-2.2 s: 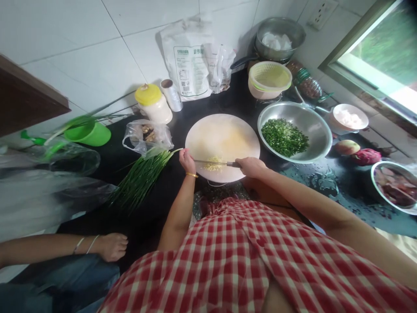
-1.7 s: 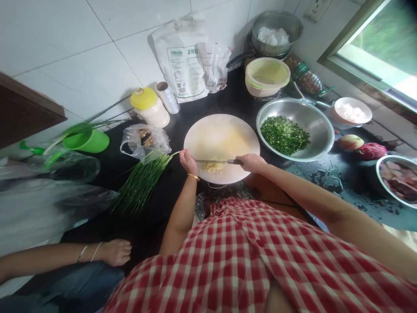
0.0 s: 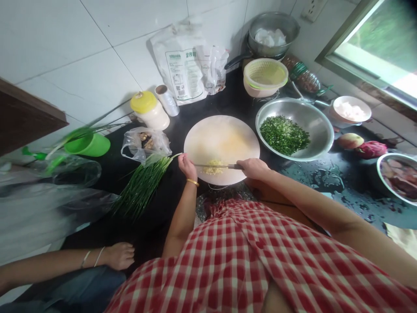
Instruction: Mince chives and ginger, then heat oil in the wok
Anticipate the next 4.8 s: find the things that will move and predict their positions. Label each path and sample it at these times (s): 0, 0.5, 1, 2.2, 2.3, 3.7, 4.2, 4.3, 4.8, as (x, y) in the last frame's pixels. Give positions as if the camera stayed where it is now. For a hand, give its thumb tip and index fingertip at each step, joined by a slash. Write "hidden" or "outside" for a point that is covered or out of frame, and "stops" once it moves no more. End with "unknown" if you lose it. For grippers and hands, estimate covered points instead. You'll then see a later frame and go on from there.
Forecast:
steel cleaver with black handle: (216, 166) (213, 160) (214, 161) (221, 154) (221, 155) (216, 165) (212, 162) (215, 166) (214, 162)
left hand: (185, 157)/(188, 155) (184, 158)/(187, 155) (185, 160)/(188, 157) (191, 144)/(194, 143) (192, 144)/(196, 142) (188, 151)/(192, 150) stops
right hand: (243, 168)/(239, 167) (241, 158)/(237, 158) (241, 162)/(238, 161) (246, 158)/(243, 157) (247, 160)/(243, 159) (243, 173)/(239, 170) (242, 170)/(237, 168) stops

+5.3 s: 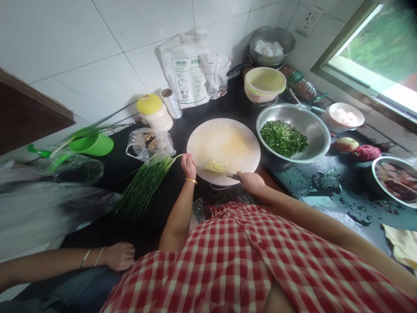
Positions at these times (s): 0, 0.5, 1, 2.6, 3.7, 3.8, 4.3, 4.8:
right hand: (242, 180)/(238, 178) (246, 173)/(242, 171) (245, 177)/(240, 175) (244, 168)/(241, 167) (233, 186)/(233, 181) (234, 185)/(234, 182) (231, 188)/(231, 184) (241, 179)/(238, 176)

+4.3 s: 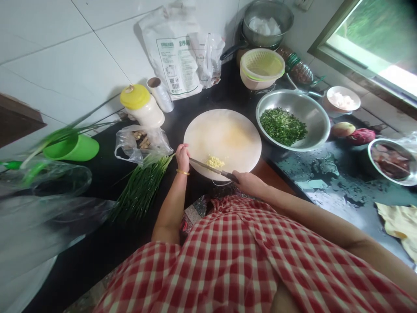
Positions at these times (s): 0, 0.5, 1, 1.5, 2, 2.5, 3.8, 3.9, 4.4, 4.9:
steel cleaver with black handle: (210, 168) (218, 165) (216, 159) (216, 167) (216, 164) (218, 157) (217, 155) (218, 157) (214, 163) (217, 160)
right hand: (236, 183)/(235, 179) (245, 173)/(241, 170) (246, 170)/(241, 166) (244, 175)/(240, 172) (245, 173)/(241, 170) (247, 164)/(242, 162) (246, 164)/(242, 162) (246, 164)/(242, 162) (244, 172)/(240, 169) (246, 166)/(241, 164)

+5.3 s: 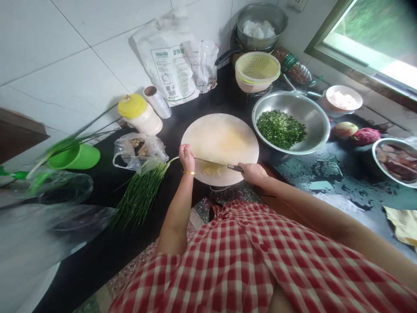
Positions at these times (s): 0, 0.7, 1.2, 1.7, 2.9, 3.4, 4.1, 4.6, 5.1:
right hand: (244, 171)/(240, 168) (234, 184)/(235, 181) (237, 183)/(237, 179) (239, 179)/(238, 176) (239, 184)/(237, 180) (240, 176)/(237, 173) (242, 181)/(240, 178) (235, 187)/(235, 183) (238, 179)/(235, 175)

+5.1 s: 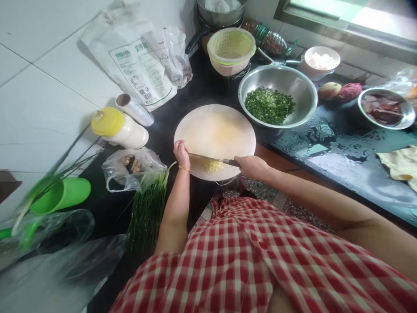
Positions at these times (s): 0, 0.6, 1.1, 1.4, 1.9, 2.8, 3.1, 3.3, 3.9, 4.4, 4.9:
steel cleaver with black handle: (211, 160) (225, 171) (229, 174) (219, 181) (223, 150) (254, 156) (229, 159) (214, 163) (259, 105) (325, 92) (336, 94)
left hand: (180, 143)/(184, 143) (223, 184)/(224, 168) (229, 181)/(229, 164) (203, 163)/(199, 151) (234, 178)/(226, 164) (202, 168)/(196, 158) (209, 164)/(200, 156) (211, 161)/(200, 154) (264, 106)/(259, 98) (283, 88)/(280, 91) (300, 65)/(297, 68)
right hand: (242, 168)/(238, 164) (249, 165)/(244, 166) (242, 165)/(240, 166) (248, 165)/(245, 166) (239, 182)/(241, 179) (258, 185)/(262, 183) (237, 188)/(242, 186) (223, 193)/(229, 190) (258, 160)/(264, 159) (320, 131)/(323, 131) (339, 132)/(339, 135)

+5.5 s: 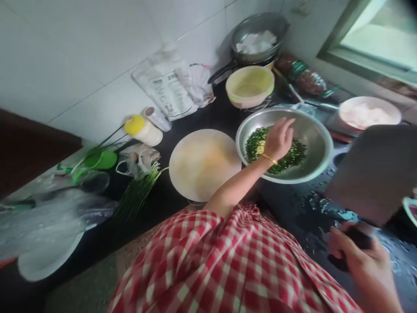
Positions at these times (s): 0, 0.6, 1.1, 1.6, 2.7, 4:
steel cleaver with black handle: (371, 178) (235, 171) (222, 157) (180, 177) (218, 178) hidden
left hand: (289, 130)/(291, 127) (182, 171)/(185, 166) (164, 199)/(167, 193) (149, 229)/(152, 224) (151, 256)/(155, 247) (160, 209)/(154, 203)
right hand: (324, 222)/(334, 227) (246, 206)/(249, 204) (226, 175)/(228, 175) (197, 182)/(200, 181) (230, 198)/(232, 198) unknown

